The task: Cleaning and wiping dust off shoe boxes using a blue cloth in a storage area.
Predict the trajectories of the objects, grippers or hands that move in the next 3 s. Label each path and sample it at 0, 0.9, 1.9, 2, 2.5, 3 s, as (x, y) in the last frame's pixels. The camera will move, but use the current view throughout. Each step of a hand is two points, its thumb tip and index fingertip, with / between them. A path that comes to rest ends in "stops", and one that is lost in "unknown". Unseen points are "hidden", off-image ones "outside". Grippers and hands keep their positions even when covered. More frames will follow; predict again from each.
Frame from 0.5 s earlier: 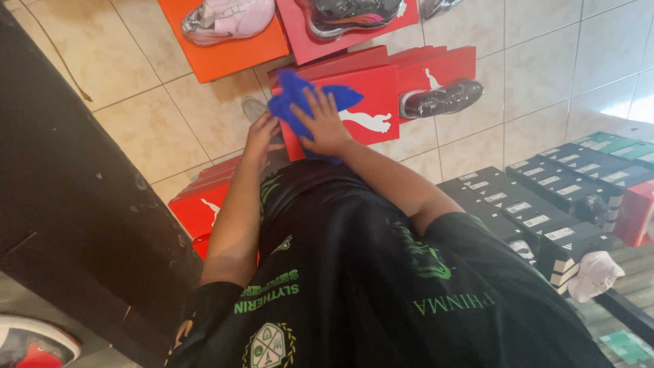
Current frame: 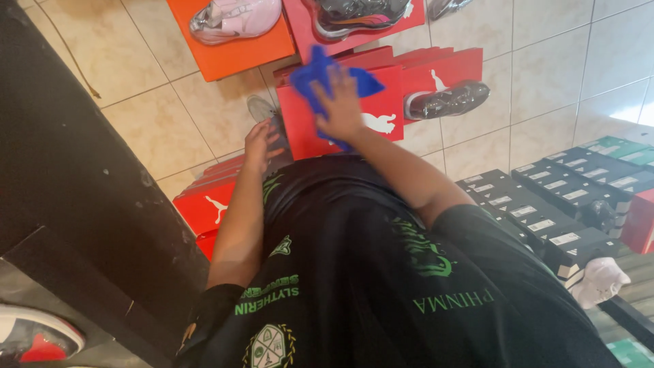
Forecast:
blue cloth: (329, 90) (383, 106) (333, 83) (321, 87) (305, 92) (369, 84)
left hand: (266, 126)/(269, 120) (305, 132)/(298, 123) (314, 127)/(286, 102) (312, 127)/(285, 102) (313, 133)/(289, 111) (313, 137)/(288, 113)
right hand: (318, 120)/(310, 86) (370, 129)/(368, 100) (315, 89)/(313, 67) (315, 89)/(308, 69) (284, 83)/(295, 86) (349, 73)/(353, 74)

